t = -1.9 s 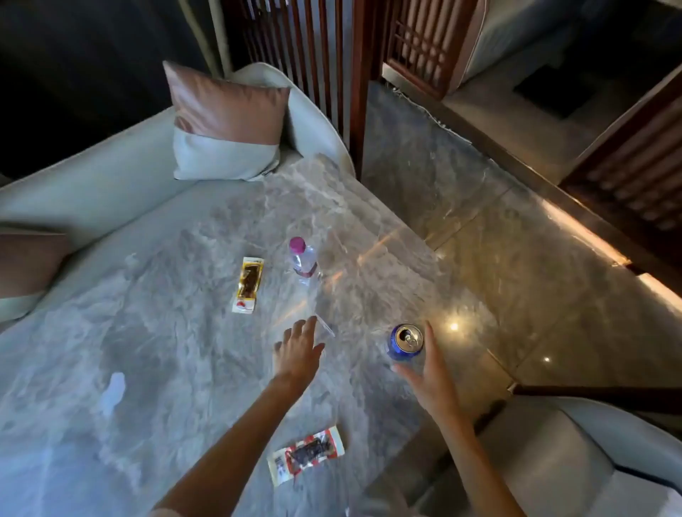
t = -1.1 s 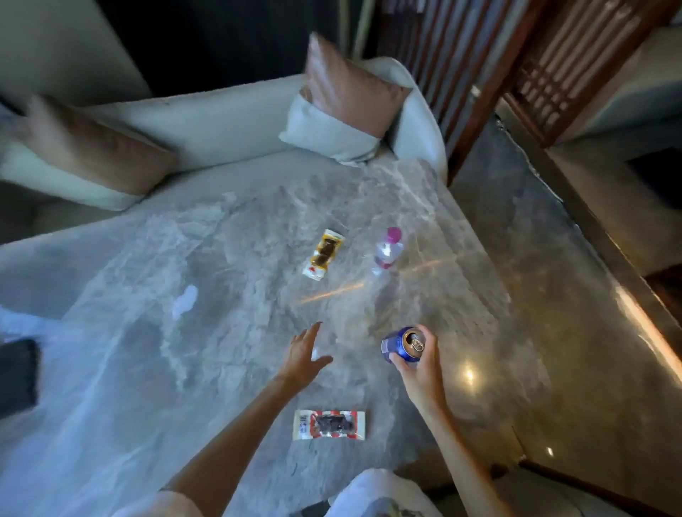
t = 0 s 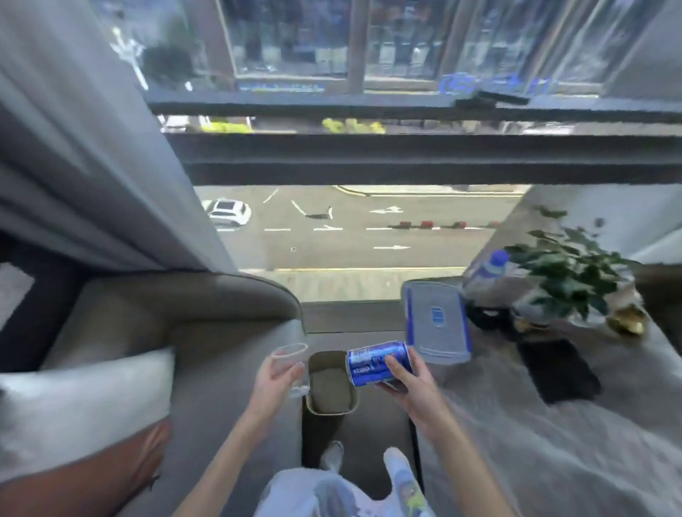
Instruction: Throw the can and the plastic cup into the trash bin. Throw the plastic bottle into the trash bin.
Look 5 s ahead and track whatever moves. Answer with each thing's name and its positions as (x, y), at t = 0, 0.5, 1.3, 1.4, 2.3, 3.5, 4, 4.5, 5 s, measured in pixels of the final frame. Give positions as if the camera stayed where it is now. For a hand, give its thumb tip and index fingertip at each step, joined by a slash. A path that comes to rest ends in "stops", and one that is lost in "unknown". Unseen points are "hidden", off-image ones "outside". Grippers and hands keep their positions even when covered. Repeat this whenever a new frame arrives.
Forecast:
blue drink can: (378, 364) (348, 369) (344, 384) stops
left hand: (301, 373)/(297, 357) (303, 366)/(289, 363) (323, 385)/(319, 363) (322, 389)/(321, 364) (388, 428)/(380, 401) outside outside outside outside
right hand: (385, 364)/(390, 351) (335, 355)/(353, 348) (342, 385)/(335, 363) (339, 386)/(336, 362) (414, 446)/(419, 425) outside outside outside outside

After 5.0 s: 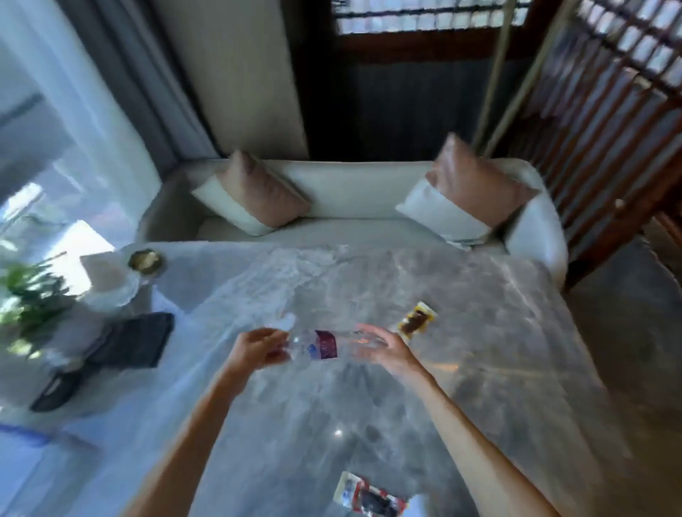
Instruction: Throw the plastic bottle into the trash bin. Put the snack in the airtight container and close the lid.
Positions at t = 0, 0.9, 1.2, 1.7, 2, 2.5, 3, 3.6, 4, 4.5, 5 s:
clear bottle with purple cap: (325, 344) outside outside outside outside outside hidden hidden hidden hidden hidden
left hand: (283, 338)/(287, 341) outside outside outside outside outside outside (246, 460)/(251, 439) (253, 441)/(258, 423) outside outside
right hand: (356, 358)/(357, 333) outside outside outside outside outside outside (329, 483)/(355, 453) (328, 466)/(350, 440) (50, 459)/(78, 439) outside/(6, 430)

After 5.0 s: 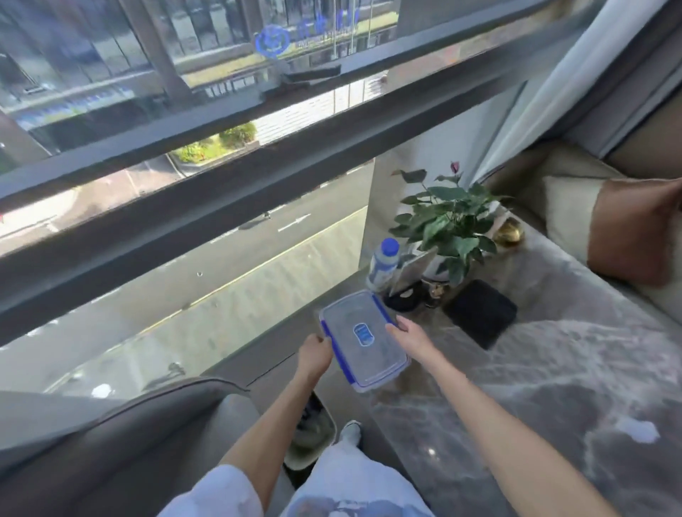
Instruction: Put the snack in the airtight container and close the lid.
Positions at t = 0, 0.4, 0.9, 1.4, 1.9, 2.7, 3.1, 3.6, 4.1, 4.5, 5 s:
clear container with blue latches: (363, 342) (369, 351) (539, 464) outside outside outside outside outside outside outside outside
clear lid with blue label: (363, 337) (369, 345) (544, 461) outside outside outside outside outside outside outside outside
left hand: (330, 339)/(329, 351) (349, 357)/(341, 355) (525, 453)/(522, 438) outside outside outside outside outside outside outside outside
right hand: (386, 327)/(398, 320) (394, 338)/(394, 338) (595, 502)/(597, 499) outside outside outside outside outside outside outside outside

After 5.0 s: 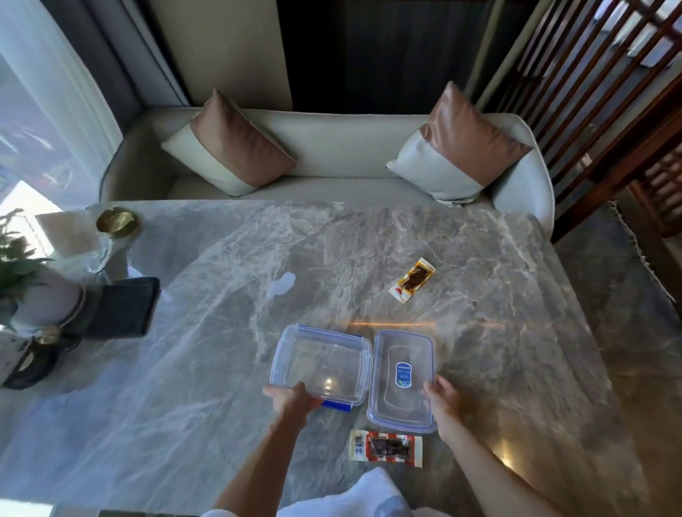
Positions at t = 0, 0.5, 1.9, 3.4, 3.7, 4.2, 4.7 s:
red snack packet: (386, 448) (386, 448) (420, 280) (437, 302) (406, 358) (330, 370) (335, 371)
yellow snack packet: (412, 279) (412, 279) (412, 279) (430, 292) hidden hidden hidden
left hand: (299, 388)/(283, 386) (306, 383)/(285, 392) (405, 289)/(403, 294) (421, 306)/(419, 297) (384, 348)/(378, 349) (298, 355)/(299, 353) (306, 361)/(308, 356)
right hand: (425, 387)/(432, 380) (423, 382)/(439, 365) (435, 271)/(434, 269) (459, 280)/(459, 275) (435, 352)/(434, 346) (358, 367)/(349, 368) (341, 366)/(345, 365)

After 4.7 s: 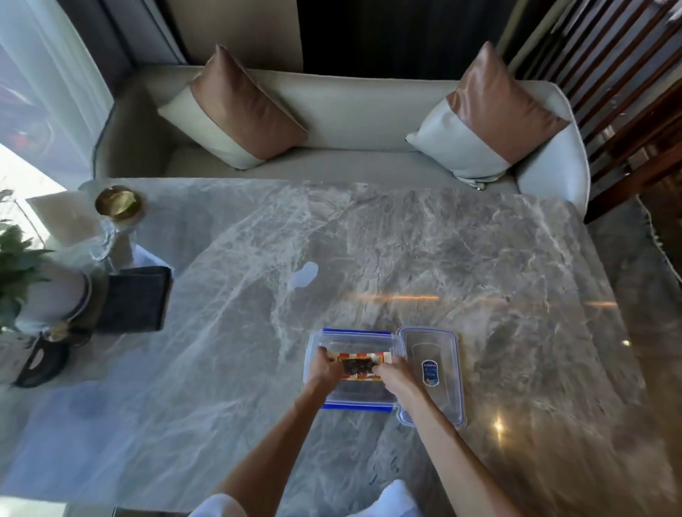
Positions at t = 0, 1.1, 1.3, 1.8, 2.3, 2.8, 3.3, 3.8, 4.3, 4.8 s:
clear lid with blue label: (430, 374) (430, 374) (431, 374) (459, 343) (339, 350) (353, 367) (356, 370) (356, 370) (354, 369) (363, 365)
left hand: (337, 364)/(338, 357) (405, 331)/(413, 320) (416, 331)/(416, 315) (441, 310)/(426, 297) (299, 368)/(292, 375) (311, 378)/(305, 379) (315, 379)/(304, 382) (313, 377)/(303, 372) (339, 390)/(338, 415) (350, 340)/(344, 359)
right hand: (373, 369)/(376, 366) (442, 414)/(434, 411) (438, 441)/(436, 439) (475, 385)/(479, 392) (379, 344)/(390, 336) (397, 367)/(403, 362) (399, 372)/(406, 365) (398, 370)/(406, 363) (347, 338)/(354, 312) (388, 370)/(385, 386)

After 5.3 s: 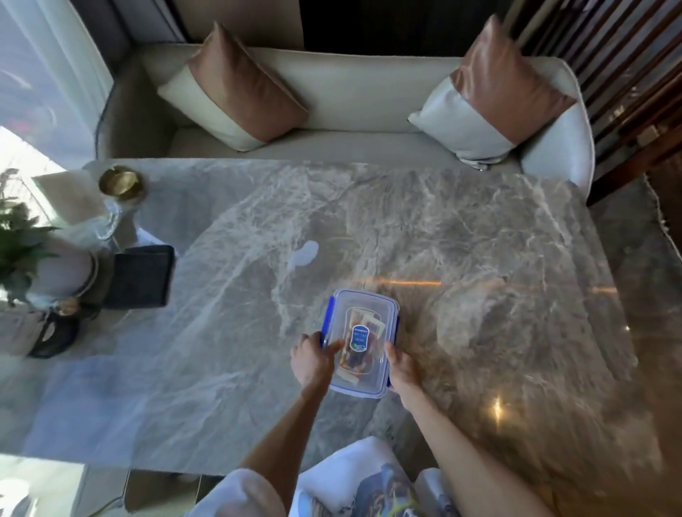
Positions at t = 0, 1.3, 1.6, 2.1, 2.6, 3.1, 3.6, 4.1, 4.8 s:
clear container with blue latches: (359, 344) (354, 349) (358, 351) (324, 356) (71, 431) (14, 412) (24, 411) (17, 415) outside
clear lid with blue label: (360, 339) (354, 346) (358, 348) (322, 354) (62, 431) (4, 411) (13, 410) (6, 414) (4, 415)
red snack packet: (359, 345) (354, 347) (355, 347) (326, 349) (104, 412) (49, 399) (48, 403) (31, 410) outside
left hand: (342, 341)/(327, 344) (341, 364)/(325, 378) (326, 356)/(318, 350) (295, 369)/(282, 366) (33, 474)/(24, 476) outside outside outside (12, 444)/outside
right hand: (383, 340)/(379, 358) (380, 329)/(398, 307) (393, 349)/(391, 352) (358, 351)/(359, 347) (94, 406)/(105, 399) (37, 405)/(66, 391) (49, 413)/(71, 403) (40, 416)/(66, 405) (21, 446)/(16, 395)

